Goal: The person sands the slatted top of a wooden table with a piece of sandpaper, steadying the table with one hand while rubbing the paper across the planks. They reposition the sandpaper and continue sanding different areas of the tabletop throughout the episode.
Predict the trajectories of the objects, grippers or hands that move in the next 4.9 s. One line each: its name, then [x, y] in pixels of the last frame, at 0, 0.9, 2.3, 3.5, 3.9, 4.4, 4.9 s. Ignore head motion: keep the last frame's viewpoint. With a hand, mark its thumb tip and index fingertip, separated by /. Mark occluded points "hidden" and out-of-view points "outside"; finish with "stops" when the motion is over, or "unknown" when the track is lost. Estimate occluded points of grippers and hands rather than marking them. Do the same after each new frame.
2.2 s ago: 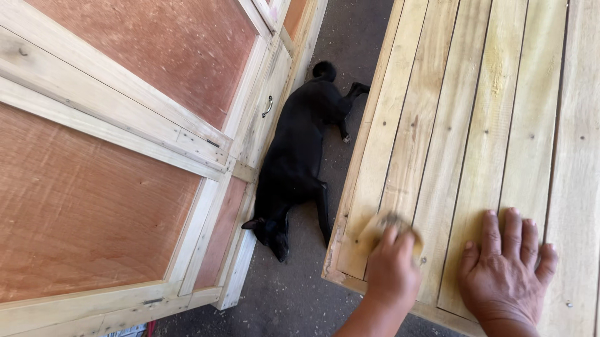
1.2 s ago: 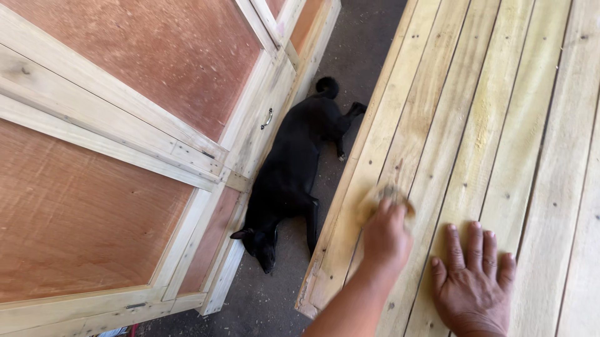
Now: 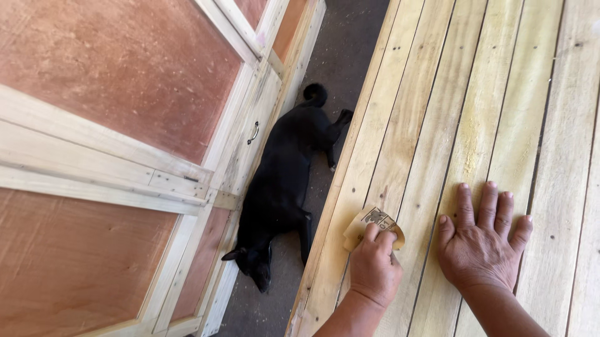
folded yellow sandpaper: [374, 227] [397, 152] [374, 175] [358, 202] [358, 215] [360, 212] [361, 217]
left hand: [392, 240]/[397, 233] [409, 169]/[414, 159] [381, 201]/[387, 192] [372, 223]/[375, 217] [370, 240]/[375, 229] stops
right hand: [443, 213]/[466, 180] [450, 186]/[479, 158] [452, 188]/[478, 160] [422, 248]/[451, 216] stops

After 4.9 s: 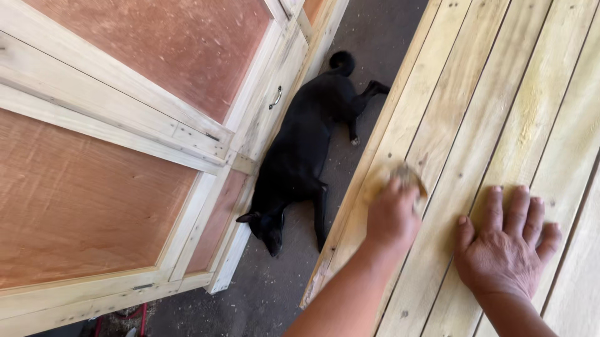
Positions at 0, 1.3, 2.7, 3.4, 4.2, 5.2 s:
folded yellow sandpaper: [397, 183] [388, 215] [364, 221] [347, 286] [360, 233] [376, 265]
left hand: [408, 207]/[417, 197] [403, 233]/[412, 226] [374, 255]/[381, 247] [359, 309]/[367, 303] [369, 273]/[377, 265] [378, 298]/[383, 298]
right hand: [463, 217]/[498, 185] [463, 217]/[500, 186] [463, 222]/[499, 190] [452, 253]/[481, 218] [433, 306]/[463, 275] [432, 308]/[464, 277]

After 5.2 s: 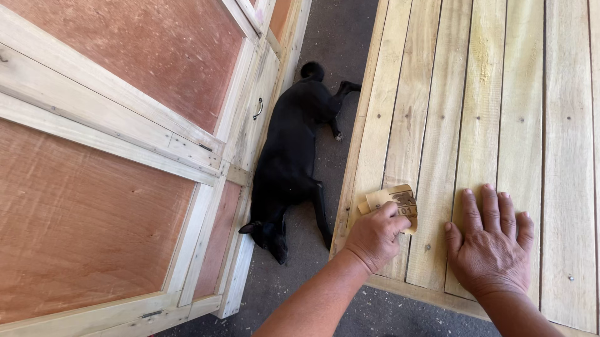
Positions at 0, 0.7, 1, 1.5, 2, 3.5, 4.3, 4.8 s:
folded yellow sandpaper: [391, 206] [376, 252] [381, 206] [378, 206] [375, 196] [377, 165] [372, 161] [372, 161]
left hand: [400, 235]/[405, 234] [385, 268]/[385, 274] [387, 237]/[394, 239] [388, 238]/[393, 239] [387, 231]/[396, 230] [387, 192]/[396, 185] [377, 188]/[388, 180] [382, 188]/[389, 181]

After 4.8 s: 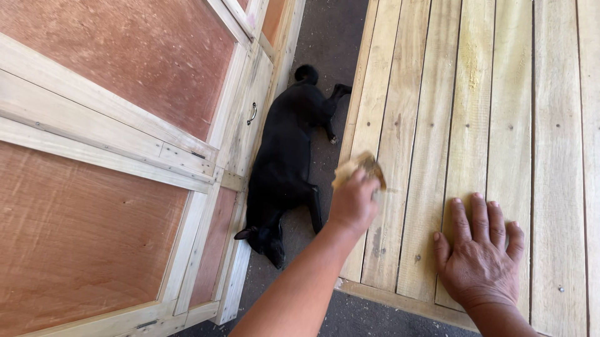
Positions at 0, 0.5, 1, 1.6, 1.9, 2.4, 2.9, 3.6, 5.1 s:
folded yellow sandpaper: [361, 171] [360, 173] [354, 195] [350, 201] [340, 239] [331, 249] [324, 241] [330, 179] [340, 145]
left hand: [371, 198]/[378, 191] [370, 198]/[376, 190] [365, 225]/[371, 216] [356, 231]/[365, 227] [343, 262]/[354, 258] [339, 271]/[346, 265] [331, 261]/[338, 256] [339, 200]/[342, 192] [350, 161]/[356, 154]
right hand: [439, 234]/[459, 198] [439, 235]/[459, 199] [439, 235]/[458, 200] [437, 237]/[456, 201] [437, 235]/[456, 200] [432, 236]/[452, 201] [400, 222]/[430, 187] [390, 203]/[416, 164] [389, 154]/[398, 115]

